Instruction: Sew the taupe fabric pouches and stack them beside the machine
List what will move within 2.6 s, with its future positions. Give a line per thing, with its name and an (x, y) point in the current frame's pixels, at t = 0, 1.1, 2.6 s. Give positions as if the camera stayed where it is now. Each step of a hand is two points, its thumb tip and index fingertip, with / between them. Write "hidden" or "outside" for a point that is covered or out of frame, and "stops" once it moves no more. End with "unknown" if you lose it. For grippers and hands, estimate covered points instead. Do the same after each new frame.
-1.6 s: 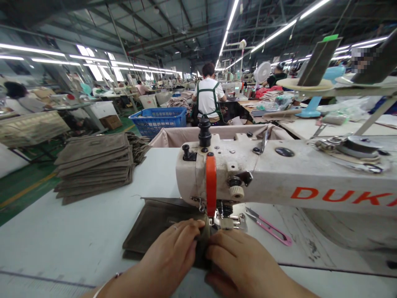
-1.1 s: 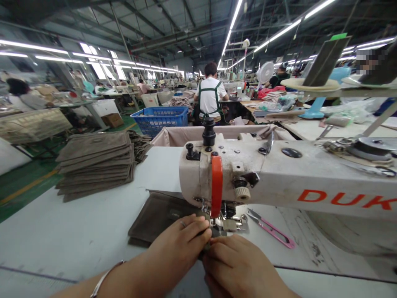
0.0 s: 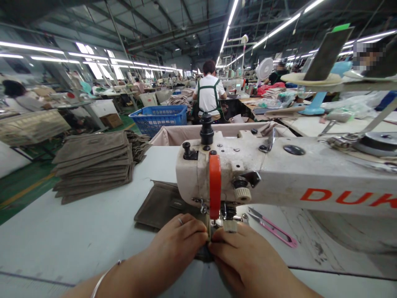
taupe fabric pouch: (174, 214) (174, 213) (179, 202)
left hand: (201, 237)/(212, 244) (198, 240)/(210, 244) (196, 216)/(207, 219)
right hand: (221, 255)/(209, 256) (228, 251)/(206, 243) (222, 239)/(209, 235)

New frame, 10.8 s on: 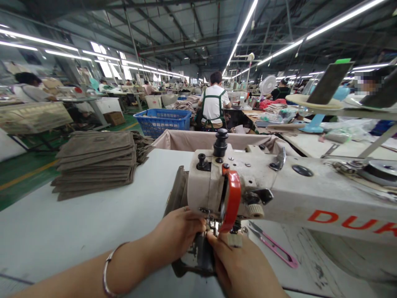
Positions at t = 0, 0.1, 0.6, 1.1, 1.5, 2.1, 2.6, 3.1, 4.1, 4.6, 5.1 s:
taupe fabric pouch: (190, 220) (190, 220) (189, 220) (167, 235) (166, 265) (168, 260) (176, 236) (175, 235) (176, 231) stops
left hand: (200, 228)/(206, 237) (199, 225)/(204, 234) (198, 224)/(204, 231) (193, 268)/(196, 245) outside/(205, 281) (200, 291)/(212, 277) (199, 259)/(213, 251) (199, 253)/(208, 250) (204, 254)/(210, 254) (203, 252)/(209, 257) (202, 254)/(207, 256)
right hand: (221, 253)/(205, 237) (221, 254)/(205, 239) (219, 256)/(204, 242) (221, 260)/(207, 253) (224, 273)/(212, 276) (224, 271)/(208, 270) (227, 261)/(206, 245) (229, 257)/(217, 256) (226, 266)/(205, 247) stops

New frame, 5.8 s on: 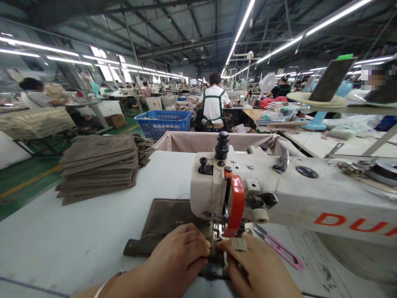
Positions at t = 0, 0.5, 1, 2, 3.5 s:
taupe fabric pouch: (181, 232) (181, 232) (179, 234) (182, 226) (183, 220)
left hand: (209, 257)/(213, 260) (209, 258)/(211, 260) (209, 256)/(213, 259) (203, 250)/(211, 249) (205, 230)/(211, 232)
right hand: (234, 260)/(218, 257) (239, 247)/(228, 242) (232, 262)/(212, 250) (225, 255)/(223, 255) (225, 236)/(216, 237)

